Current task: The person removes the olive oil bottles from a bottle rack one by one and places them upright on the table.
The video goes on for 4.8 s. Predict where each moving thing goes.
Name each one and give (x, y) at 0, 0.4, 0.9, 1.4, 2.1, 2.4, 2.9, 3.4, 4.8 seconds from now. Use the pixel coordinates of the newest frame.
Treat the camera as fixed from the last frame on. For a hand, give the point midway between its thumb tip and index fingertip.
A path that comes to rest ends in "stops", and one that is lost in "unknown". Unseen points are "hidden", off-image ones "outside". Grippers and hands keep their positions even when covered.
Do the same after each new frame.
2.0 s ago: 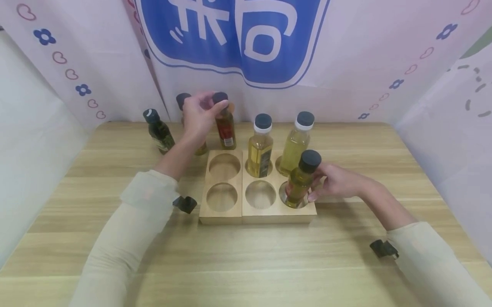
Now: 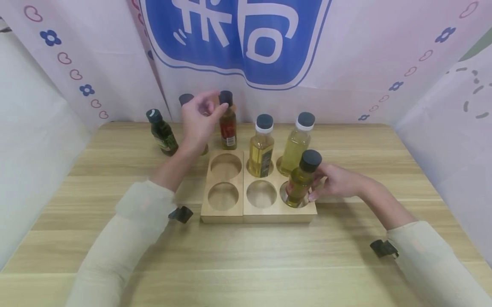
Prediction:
left hand: (218, 99) (233, 111) (245, 116) (255, 123) (261, 126) (262, 125) (262, 123) (265, 128) (266, 121)

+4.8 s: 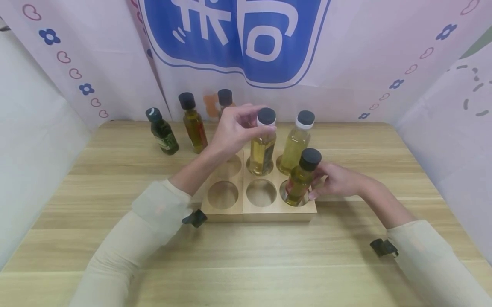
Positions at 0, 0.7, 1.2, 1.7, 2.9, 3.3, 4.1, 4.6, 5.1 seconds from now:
clear yellow oil bottle with dark label and white collar: (263, 145) (263, 141) (265, 138) (264, 134) (264, 121) (263, 117) (263, 110) (264, 112) (262, 117)
left hand: (266, 119) (265, 112) (268, 109) (267, 104) (268, 87) (267, 84) (265, 77) (265, 78) (263, 84)

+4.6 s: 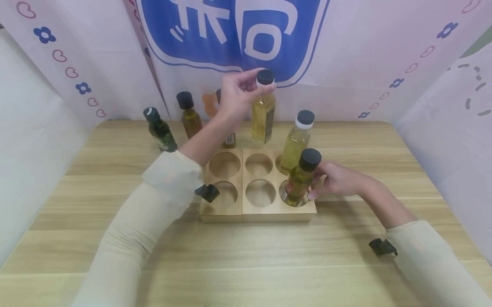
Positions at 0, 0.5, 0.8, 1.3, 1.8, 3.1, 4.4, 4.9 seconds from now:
left hand: (265, 77) (262, 83) (262, 86) (261, 89) (259, 90) (260, 89) (240, 122) (220, 150)

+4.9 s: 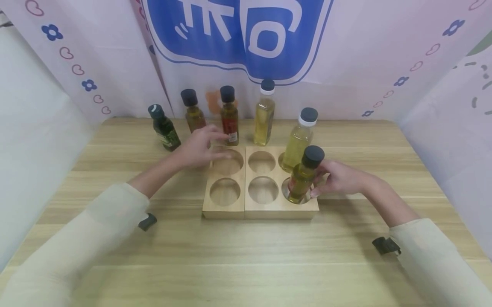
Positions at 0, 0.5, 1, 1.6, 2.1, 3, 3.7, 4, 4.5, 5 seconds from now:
left hand: (223, 148) (215, 161) stops
right hand: (299, 184) (299, 184) (298, 183) (299, 183) (300, 183) (305, 175) (321, 139) (313, 126) (300, 123) (295, 121)

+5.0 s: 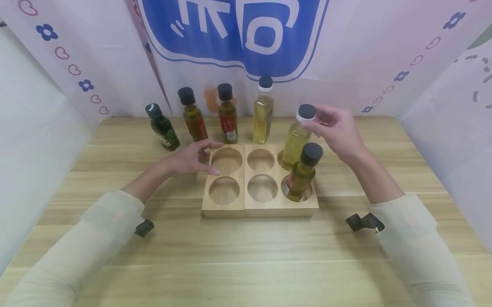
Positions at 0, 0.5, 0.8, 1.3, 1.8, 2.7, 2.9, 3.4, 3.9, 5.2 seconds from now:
clear pale yellow oil bottle with white collar: (297, 139) (297, 140) (296, 139) (297, 137) (300, 133) (305, 124) (307, 120) (309, 115) (309, 107) (304, 107)
right hand: (293, 118) (293, 118) (292, 118) (296, 113) (300, 107) (307, 90) (312, 83) (315, 79) (315, 72) (306, 74)

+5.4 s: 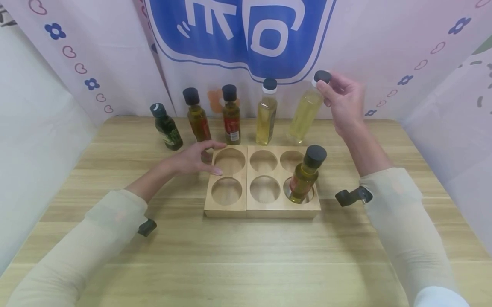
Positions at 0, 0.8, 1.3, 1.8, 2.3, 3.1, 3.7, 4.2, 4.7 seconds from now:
clear pale yellow oil bottle with white collar: (307, 110) (303, 115) (300, 115) stops
right hand: (309, 77) (304, 85) (300, 87) (299, 87) (298, 86) (302, 88) (317, 83) (316, 92) (313, 112)

